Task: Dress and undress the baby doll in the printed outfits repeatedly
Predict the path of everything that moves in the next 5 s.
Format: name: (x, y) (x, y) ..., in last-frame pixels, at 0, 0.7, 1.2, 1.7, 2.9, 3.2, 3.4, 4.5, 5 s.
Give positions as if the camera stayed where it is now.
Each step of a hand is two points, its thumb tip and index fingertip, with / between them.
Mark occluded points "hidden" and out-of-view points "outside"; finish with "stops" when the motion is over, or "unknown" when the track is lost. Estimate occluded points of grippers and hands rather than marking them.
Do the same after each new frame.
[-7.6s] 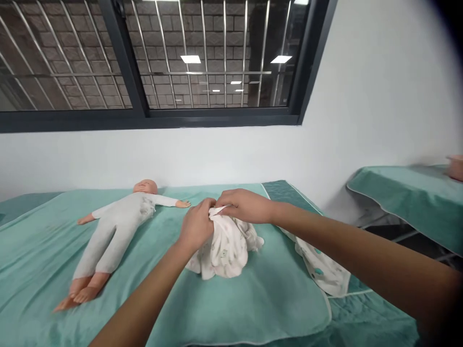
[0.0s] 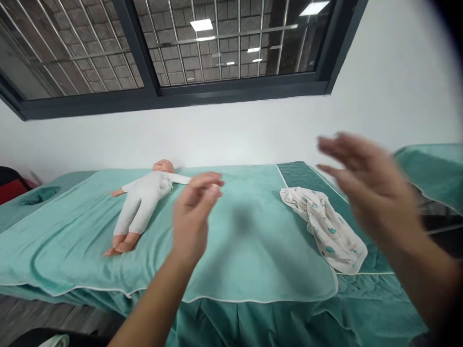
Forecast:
white baby pants with teal print: (305, 202) (272, 198) (232, 211) (236, 219) (229, 219) (227, 219) (226, 219) (223, 214) (221, 212)
white baby wrap shirt with teal print: (336, 238) (312, 235) (265, 222) (269, 218) (271, 217) (254, 206) (255, 206) (249, 207) (264, 206)
left hand: (229, 198)/(229, 192) (247, 219)/(245, 212) (224, 212)/(226, 207) (223, 210)/(228, 211) (214, 209)/(222, 205) (207, 209)/(219, 204) (208, 208)/(220, 202) (205, 206)/(218, 199) (209, 205)/(216, 199)
right hand: (315, 179)/(317, 154) (278, 197)/(277, 186) (227, 214)/(216, 207) (226, 208)/(230, 206) (234, 216)/(232, 206) (261, 191)/(262, 192) (266, 188)/(266, 190) (259, 190)/(258, 183) (238, 211)/(234, 204)

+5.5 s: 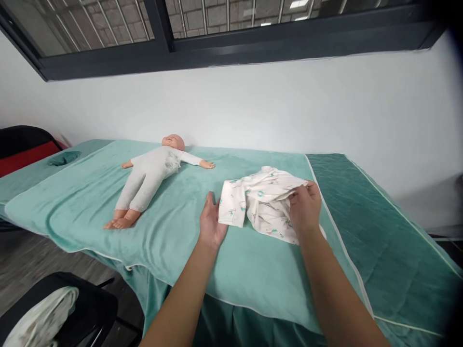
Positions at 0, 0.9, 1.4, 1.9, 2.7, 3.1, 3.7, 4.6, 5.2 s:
white baby pants with teal print: (237, 200) (245, 206) (209, 201) (195, 192) (192, 206) (270, 165) (357, 215) (378, 229) (378, 229)
white baby wrap shirt with teal print: (276, 204) (279, 204) (266, 213) (260, 210) (264, 213) (264, 213) (264, 213) (271, 207) (311, 211)
left hand: (211, 195)/(216, 190) (239, 212)/(239, 209) (184, 190)/(186, 188) (166, 186)/(182, 178) unknown
right hand: (296, 182)/(300, 183) (274, 200)/(269, 192) (292, 190)/(289, 184) (255, 204)/(257, 190) (205, 206)/(195, 200) (291, 178)/(282, 168) (363, 217)/(355, 207) (256, 188)/(252, 180) (304, 162)/(317, 165)

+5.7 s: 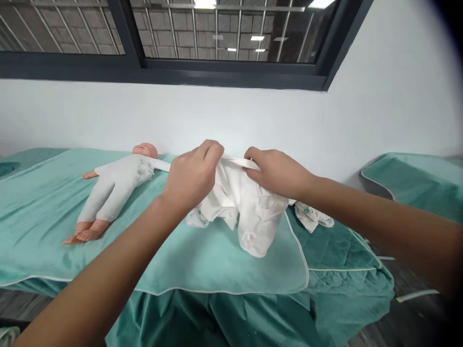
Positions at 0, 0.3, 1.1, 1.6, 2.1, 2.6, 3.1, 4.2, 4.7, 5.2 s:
white baby wrap shirt with teal print: (242, 202) (227, 184) (231, 210) (228, 214) (227, 203) (227, 200) (226, 197) (226, 200) (237, 200) (232, 200)
left hand: (204, 161)/(217, 155) (197, 160)/(204, 152) (193, 180)/(188, 181) (214, 195)/(214, 192) (214, 184)/(210, 176) (215, 181)/(209, 177) (214, 197)/(208, 190) (179, 200)/(177, 198) (208, 205)/(210, 203) (193, 202)/(194, 199)
right hand: (249, 169)/(250, 168) (253, 165)/(243, 165) (276, 182)/(271, 180) (235, 200)/(236, 193) (234, 186)/(240, 178) (232, 181)/(238, 175) (230, 199)/(236, 189) (199, 183)/(208, 176) (214, 177)/(215, 174) (216, 176)/(216, 171)

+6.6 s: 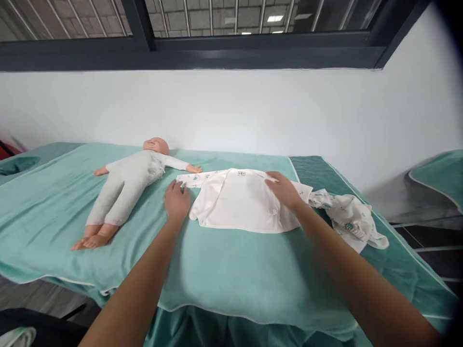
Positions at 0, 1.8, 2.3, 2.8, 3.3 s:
baby doll with white cloth body: (133, 173) (134, 178) (214, 175) (244, 185) (248, 188)
white baby wrap shirt with teal print: (242, 200) (258, 215) stops
left hand: (185, 188)/(183, 182) (117, 178)/(128, 188) (197, 177)/(209, 184) (230, 189)/(234, 191) (221, 192)/(224, 192)

